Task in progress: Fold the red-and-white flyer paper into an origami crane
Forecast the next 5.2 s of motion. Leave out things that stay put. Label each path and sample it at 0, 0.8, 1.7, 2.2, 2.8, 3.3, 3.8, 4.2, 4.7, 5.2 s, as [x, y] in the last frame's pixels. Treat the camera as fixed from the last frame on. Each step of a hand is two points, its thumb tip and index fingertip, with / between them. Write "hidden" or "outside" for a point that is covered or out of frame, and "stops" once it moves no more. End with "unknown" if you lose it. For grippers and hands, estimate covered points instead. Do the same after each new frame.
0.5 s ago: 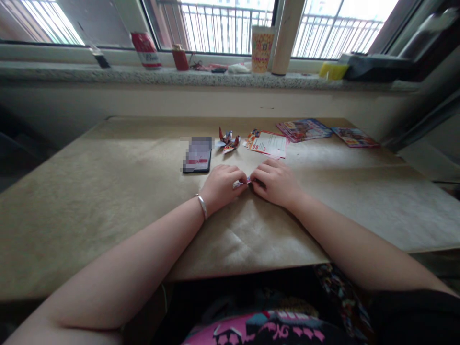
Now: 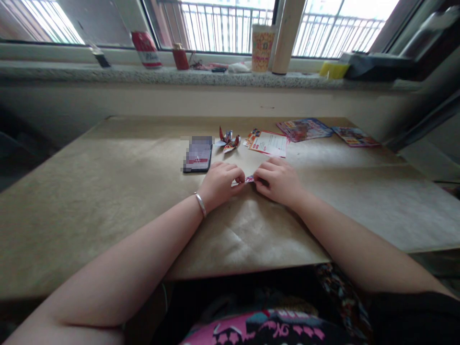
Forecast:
red-and-white flyer paper: [249, 178] [269, 170] [252, 173] [255, 171] [255, 172] [254, 174] [254, 178] [255, 177] [254, 178] [254, 182]
left hand: [245, 183]/[241, 183] [235, 173]/[229, 174] [243, 180]/[236, 183] [234, 181]/[229, 183] [235, 193]/[231, 189] [238, 189]/[245, 178] [242, 200]/[251, 185] [242, 196]/[251, 185] [243, 189]/[249, 183] [245, 194]/[249, 174]
right hand: [257, 181]/[256, 182] [274, 171]/[271, 173] [262, 181]/[261, 182] [275, 180]/[274, 180] [277, 181]/[273, 181] [276, 180]/[273, 181] [269, 175]/[262, 168] [273, 162]/[265, 163] [270, 175]/[268, 176] [263, 192]/[257, 177]

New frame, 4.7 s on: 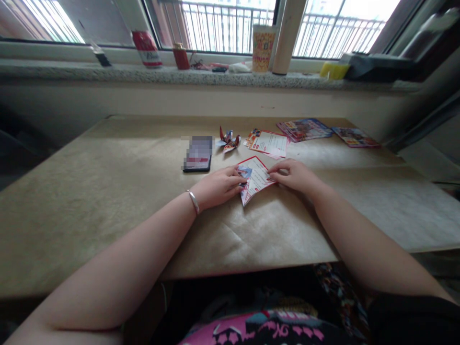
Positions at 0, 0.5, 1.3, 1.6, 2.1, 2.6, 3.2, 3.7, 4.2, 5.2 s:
left hand: [243, 188]/[249, 183] [245, 193]/[250, 174] [238, 175]/[238, 147] [241, 182]/[244, 178] [250, 194]/[248, 177] [247, 194]/[243, 173] [240, 189]/[245, 176] [250, 199]/[252, 182] [251, 202]/[256, 184] [252, 197]/[254, 180]
right hand: [270, 175]/[268, 176] [263, 191]/[257, 177] [263, 188]/[257, 175] [261, 188]/[258, 173] [255, 194]/[257, 171] [269, 177]/[261, 169] [277, 177]/[262, 173] [267, 187]/[261, 184] [263, 183]/[259, 184] [268, 172]/[268, 174]

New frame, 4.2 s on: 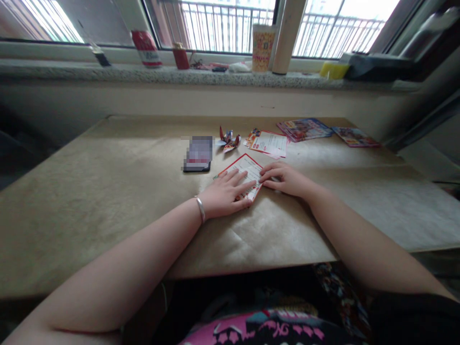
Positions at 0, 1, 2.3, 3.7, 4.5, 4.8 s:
left hand: [251, 202]/[256, 184] [252, 197]/[254, 180] [255, 206]/[262, 191] [254, 204]/[261, 190] [255, 208]/[251, 165] [256, 208]/[256, 181]
right hand: [263, 183]/[259, 184] [268, 172]/[268, 174] [266, 164]/[273, 167] [263, 170]/[269, 174] [261, 173]/[266, 175] [259, 174]/[269, 176]

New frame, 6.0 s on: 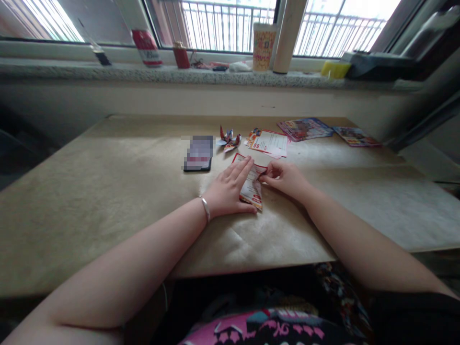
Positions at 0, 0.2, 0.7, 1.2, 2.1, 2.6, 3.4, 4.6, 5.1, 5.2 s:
red-and-white flyer paper: [250, 180] [250, 182] [251, 182] [257, 175] [253, 171] [250, 175] [249, 180] [248, 172] stops
left hand: [258, 213]/[254, 162] [257, 211]/[254, 160] [253, 206]/[255, 160] [247, 192]/[251, 186] [247, 192]/[242, 187] [250, 189]/[247, 181] [253, 192]/[250, 158] [248, 181]/[244, 160] [249, 180]/[249, 166] [247, 178]/[249, 167]
right hand: [261, 179]/[268, 179] [260, 179]/[265, 180] [262, 179]/[266, 180] [263, 169]/[271, 170] [263, 166]/[278, 167] [260, 175]/[268, 174] [258, 181]/[258, 180] [261, 176]/[254, 173] stops

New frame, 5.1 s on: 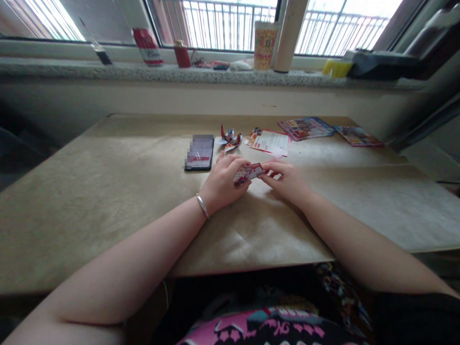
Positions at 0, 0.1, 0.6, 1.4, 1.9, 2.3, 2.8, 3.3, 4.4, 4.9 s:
red-and-white flyer paper: [249, 172] [250, 172] [251, 167] [256, 159] [256, 160] [256, 160] [256, 160] [254, 166] stops
left hand: [250, 180]/[250, 166] [248, 178]/[251, 166] [250, 176]/[251, 161] [249, 172]/[248, 169] [249, 174]/[248, 170] [248, 174]/[247, 172] [248, 174]/[245, 173] [250, 177]/[249, 176] [251, 178]/[247, 180] [251, 178]/[247, 181]
right hand: [259, 176]/[254, 173] [259, 175]/[255, 173] [265, 169]/[260, 169] [263, 173]/[259, 171] [264, 173]/[262, 174] [263, 173]/[262, 174] [264, 172]/[264, 173] [259, 176]/[259, 178] [257, 178]/[255, 179] [257, 180]/[255, 180]

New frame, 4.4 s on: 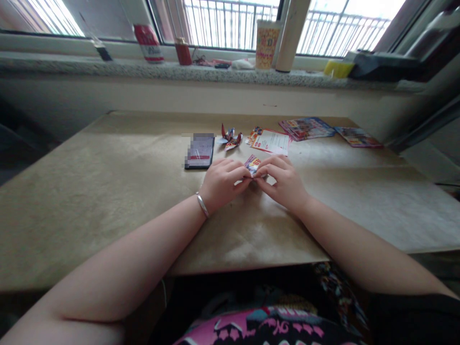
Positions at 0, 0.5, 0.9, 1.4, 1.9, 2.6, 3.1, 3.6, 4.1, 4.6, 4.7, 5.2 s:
left hand: [251, 178]/[248, 179] [251, 178]/[247, 180] [250, 177]/[246, 179] [251, 178]/[246, 178] [248, 176]/[244, 178] [248, 177]/[245, 179] [248, 178]/[243, 180] [241, 172]/[243, 172] [240, 171]/[242, 174] [239, 173]/[239, 148] [241, 172]/[234, 141] [241, 169]/[236, 141]
right hand: [257, 178]/[256, 178] [257, 179]/[255, 180] [258, 178]/[257, 179] [261, 176]/[260, 177] [262, 177]/[261, 177] [262, 176]/[261, 177] [264, 177]/[262, 176] [267, 173]/[267, 175] [271, 162]/[275, 152] [270, 163]/[276, 163] [271, 162]/[275, 163] [271, 169]/[270, 162]

